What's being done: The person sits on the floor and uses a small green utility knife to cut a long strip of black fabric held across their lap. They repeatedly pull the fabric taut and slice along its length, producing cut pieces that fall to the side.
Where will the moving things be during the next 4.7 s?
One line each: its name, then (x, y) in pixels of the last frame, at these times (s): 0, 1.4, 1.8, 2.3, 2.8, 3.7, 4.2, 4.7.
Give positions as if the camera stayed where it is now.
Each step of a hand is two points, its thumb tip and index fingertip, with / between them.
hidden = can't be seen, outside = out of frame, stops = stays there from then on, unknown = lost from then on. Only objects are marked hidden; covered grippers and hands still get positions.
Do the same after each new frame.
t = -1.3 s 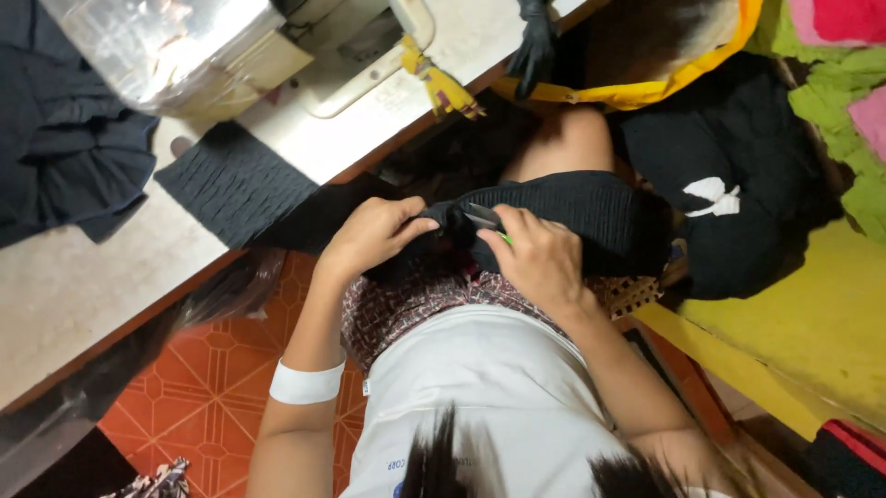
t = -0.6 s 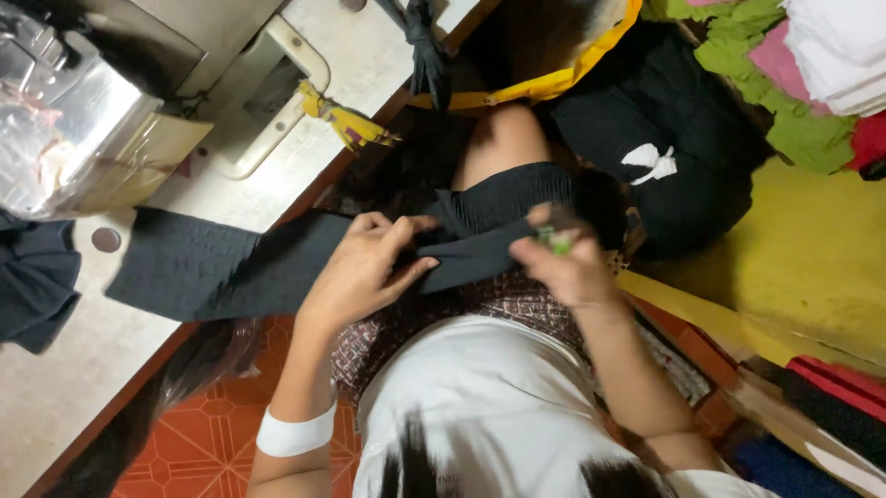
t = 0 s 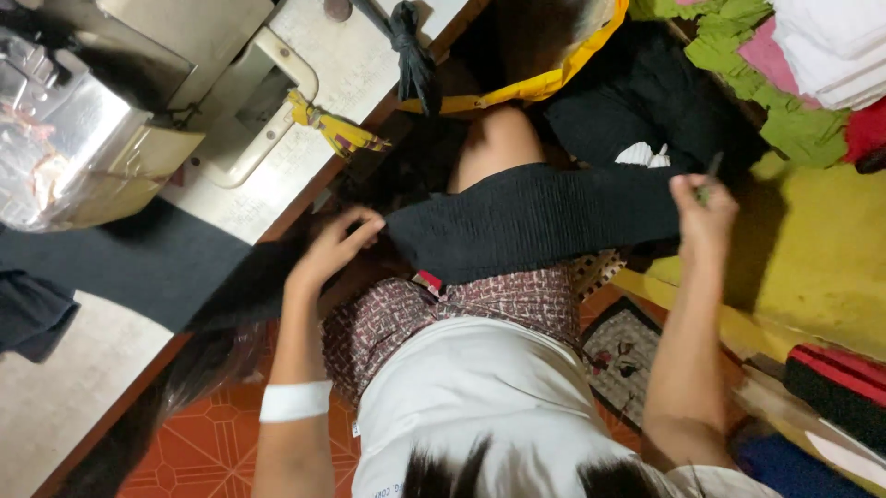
green-handled thread snips: (707, 183) (403, 240) (470, 252) (809, 202) (560, 215) (612, 245) (727, 183) (472, 237)
black shirred fabric strip: (540, 219) (500, 218) (509, 202) (509, 202) hidden hidden hidden hidden
black shirred fabric strip: (194, 277) (138, 286) (228, 272) (567, 255) (485, 219) (485, 219) hidden hidden
black shirred fabric strip: hidden hidden hidden (166, 266) (174, 274) (365, 287) (533, 223) (487, 204)
black shirred fabric strip: hidden hidden hidden hidden hidden hidden (225, 326) (260, 291)
left hand: (379, 223)/(382, 231) (383, 260)/(360, 278) (441, 290)/(429, 252) (347, 285)/(348, 282) (381, 238)/(379, 236) (396, 294)/(378, 285) (379, 231)/(373, 244) (368, 251)/(365, 237)
right hand: (677, 181)/(684, 179) (402, 250)/(419, 242) (433, 268)/(446, 259) (778, 188)/(783, 190) (533, 211)/(550, 192) (567, 241)/(582, 232) (701, 184)/(709, 184) (460, 246)/(467, 221)

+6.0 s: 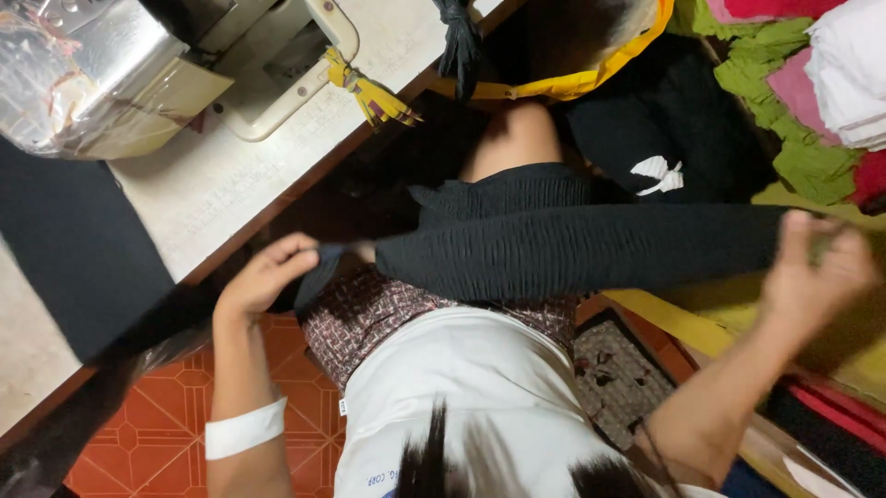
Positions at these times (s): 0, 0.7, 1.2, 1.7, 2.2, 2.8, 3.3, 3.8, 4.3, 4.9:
green-handled thread snips: (822, 241) (698, 210) (439, 230) (465, 259) (864, 288) (585, 270) (761, 252) (645, 184) (403, 223) (684, 267)
black shirred fabric strip: (574, 249) (548, 219) (526, 214) (524, 208) (524, 208) (524, 208) (524, 208) hidden hidden hidden
black shirred fabric strip: (173, 311) (224, 295) (253, 266) (304, 269) (400, 277) (457, 290) (556, 277) (526, 217) stops
black shirred fabric strip: hidden hidden hidden hidden hidden hidden (309, 293) (223, 288) (205, 303) (489, 297)
left hand: (316, 258)/(318, 262) (363, 212)/(371, 208) (379, 222)/(375, 224) (434, 256)/(435, 266) (336, 306)/(339, 323) (368, 295)/(349, 320) (299, 266)/(314, 267) (324, 211)/(324, 220) (334, 228)/(353, 232) (382, 318)/(381, 311)
right hand: (801, 210)/(807, 231) (689, 201)/(700, 205) (430, 242)/(444, 222) (421, 276)/(422, 249) (829, 244)/(816, 257) (542, 307)/(553, 286) (719, 245)/(719, 239) (616, 188)/(636, 177) (404, 235)/(414, 221) (601, 262)/(613, 245)

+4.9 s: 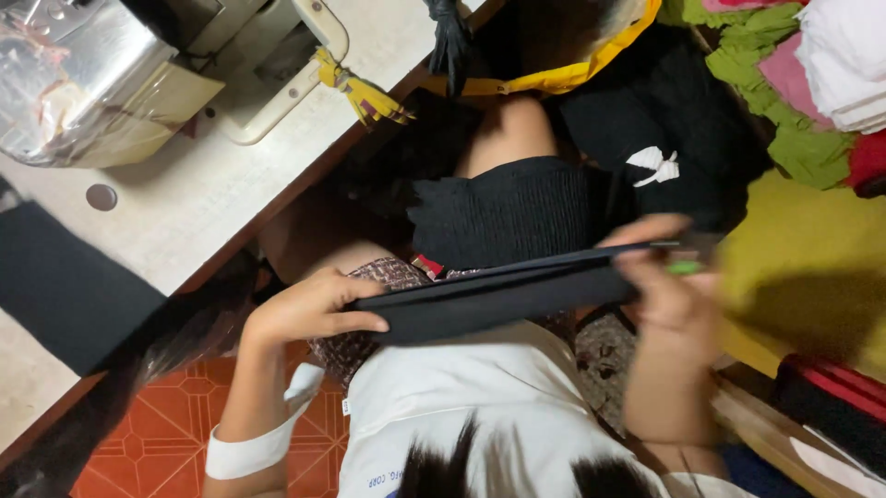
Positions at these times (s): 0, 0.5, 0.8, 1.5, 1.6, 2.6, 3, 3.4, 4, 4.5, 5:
green-handled thread snips: (687, 260) (760, 213) (710, 206) (479, 228) (430, 227) (674, 226) (751, 226) (674, 206) (414, 220) (406, 228) (598, 226)
black shirred fabric strip: (491, 297) (559, 234) (546, 217) (532, 201) (532, 207) (519, 208) hidden hidden hidden hidden hidden
black shirred fabric strip: hidden (206, 310) (216, 298) (223, 293) (213, 295) (630, 260) (555, 222) (532, 216) (524, 214) (523, 216) (515, 200)
black shirred fabric strip: hidden hidden hidden hidden hidden (211, 295) (204, 308) (213, 298) (208, 297) (209, 298) (461, 259)
left hand: (383, 322)/(383, 314) (330, 240)/(336, 248) (337, 231)/(355, 225) (366, 231)/(362, 233) (366, 231)/(362, 234) (323, 318)/(311, 327) (304, 243)/(275, 253) (328, 241)/(330, 237) (343, 257)/(352, 256) (354, 258)/(366, 256) (459, 298)/(460, 282)
right hand: (602, 258)/(615, 240) (735, 193)/(741, 218) (688, 191)/(690, 190) (466, 236)/(476, 212) (426, 241)/(437, 216) (833, 297)/(884, 277) (738, 202)/(755, 210) (657, 195)/(693, 188) (415, 231)/(424, 219) (410, 240)/(416, 228) (545, 209)/(554, 214)

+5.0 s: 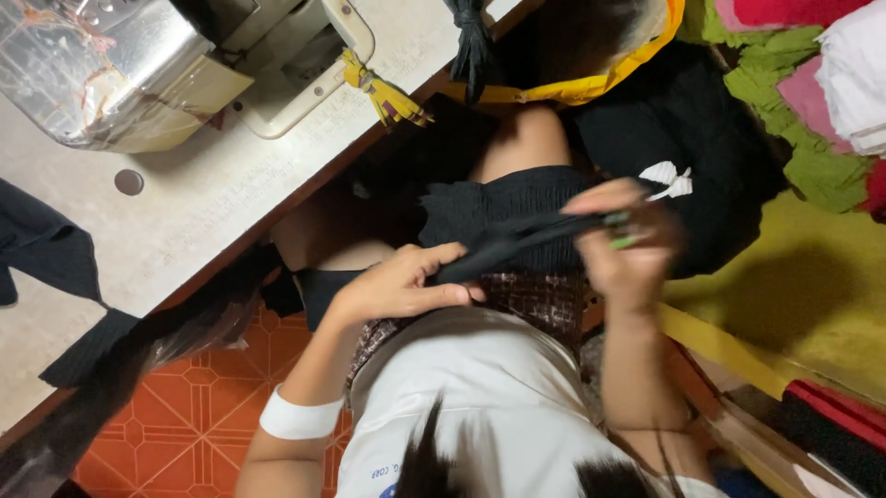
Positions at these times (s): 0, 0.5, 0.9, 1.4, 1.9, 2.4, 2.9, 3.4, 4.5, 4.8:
green-handled thread snips: (620, 231) (744, 262) (822, 282) (830, 302) (692, 240) (639, 235) (434, 236) (508, 262) (739, 226) (708, 219)
black shirred fabric strip: (478, 259) (623, 299) (584, 254) (567, 255) (534, 226) (535, 222) (543, 218) (562, 213) hidden hidden
black shirred fabric strip: hidden (297, 314) (315, 295) (317, 300) (251, 280) (248, 277) (241, 286) (349, 282) (542, 230) (539, 228)
black shirred fabric strip: hidden hidden hidden hidden hidden hidden hidden hidden (247, 285) (260, 273)
left hand: (476, 296)/(476, 281) (321, 274)/(341, 287) (330, 248)/(352, 248) (313, 290)/(325, 306) (369, 215)/(373, 214) (373, 230)/(378, 228) (379, 240)/(384, 237) (454, 295)/(467, 220) (354, 216)/(356, 215) (369, 227)/(371, 240)
right hand: (567, 211)/(576, 217) outside (786, 270)/(793, 243) (785, 280)/(800, 251) (666, 230)/(671, 209) (680, 209)/(650, 191) (431, 245)/(435, 226) (464, 282)/(475, 261) (716, 210)/(719, 223) (689, 208)/(697, 205)

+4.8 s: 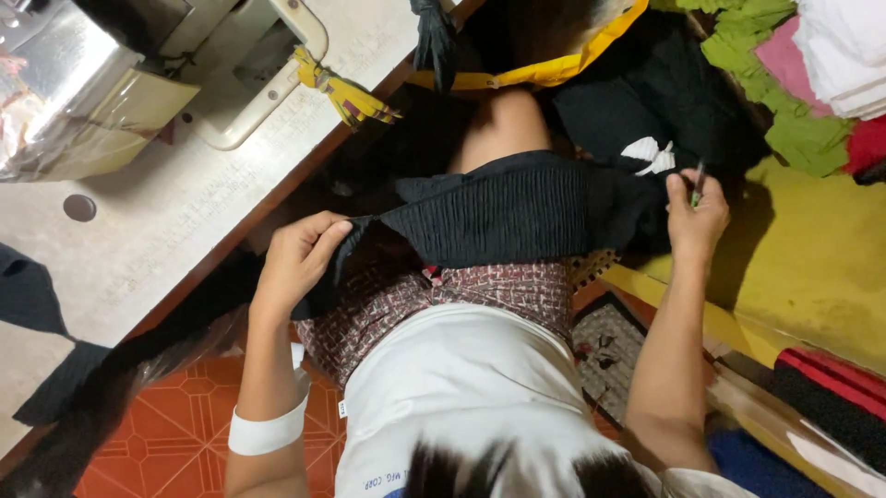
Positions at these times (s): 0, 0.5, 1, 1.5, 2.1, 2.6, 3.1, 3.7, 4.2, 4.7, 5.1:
green-handled thread snips: (696, 188) (406, 225) (483, 250) (648, 240) (813, 230) (685, 190) (544, 207) (435, 241) (551, 228) (645, 218) (709, 211)
black shirred fabric strip: (526, 210) (508, 212) (513, 199) (513, 199) hidden hidden hidden hidden hidden hidden hidden
black shirred fabric strip: (228, 288) (208, 307) (294, 292) (553, 240) (558, 214) (533, 210) (498, 212) (498, 212) (498, 212) (498, 212) hidden
black shirred fabric strip: hidden hidden hidden (191, 311) (211, 297) (229, 292) (233, 294) (246, 298) (580, 269) (598, 271) (523, 211)
black shirred fabric strip: hidden hidden hidden hidden hidden hidden hidden hidden hidden (183, 321) (213, 300)
left hand: (347, 224)/(352, 238) (360, 229)/(363, 233) (421, 262)/(419, 239) (300, 282)/(320, 277) (322, 217)/(339, 223) (354, 222)/(357, 224) (357, 215)/(351, 219) (385, 232)/(374, 235) (352, 316)/(342, 325) (301, 279)/(311, 281) (327, 227)/(335, 221)
right hand: (677, 179)/(685, 174) (396, 239)/(417, 220) (428, 267)/(435, 259) (821, 208)/(848, 230) (783, 202)/(816, 202) (667, 180)/(674, 191) (521, 204)/(538, 182) (401, 272)/(408, 213) (864, 226)/(871, 247) (878, 250)/outside (684, 194)/(690, 198)

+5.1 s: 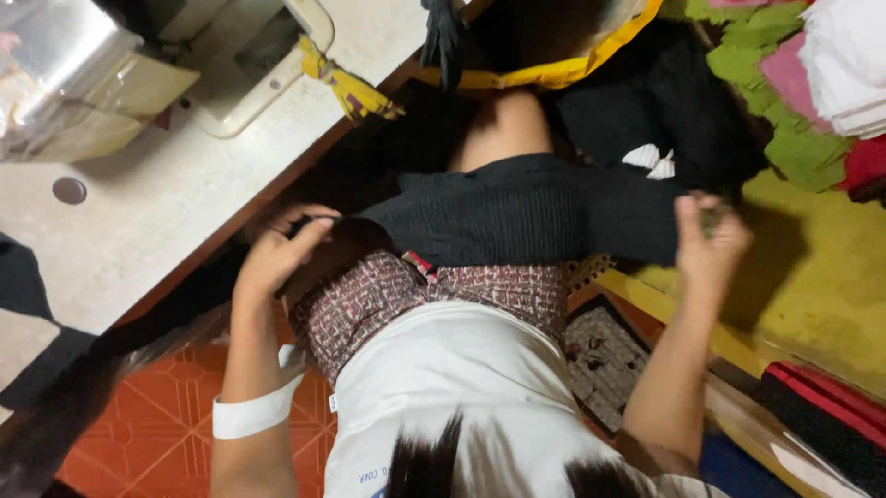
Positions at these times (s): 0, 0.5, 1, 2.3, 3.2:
green-handled thread snips: (710, 219) (669, 208) (398, 216) (744, 222) (405, 228)
black shirred fabric strip: (208, 290) (230, 282) (231, 280) (542, 221) (520, 213)
black shirred fabric strip: hidden hidden hidden (201, 301) (217, 287)
left hand: (327, 220)/(336, 215) (357, 218)/(354, 210) (372, 228)/(362, 222) (296, 236)/(309, 219) (348, 235)/(350, 229)
right hand: (686, 201)/(692, 206) (656, 193)/(665, 193) (398, 232)/(407, 209) (729, 200)/(734, 205) (399, 246)/(417, 223)

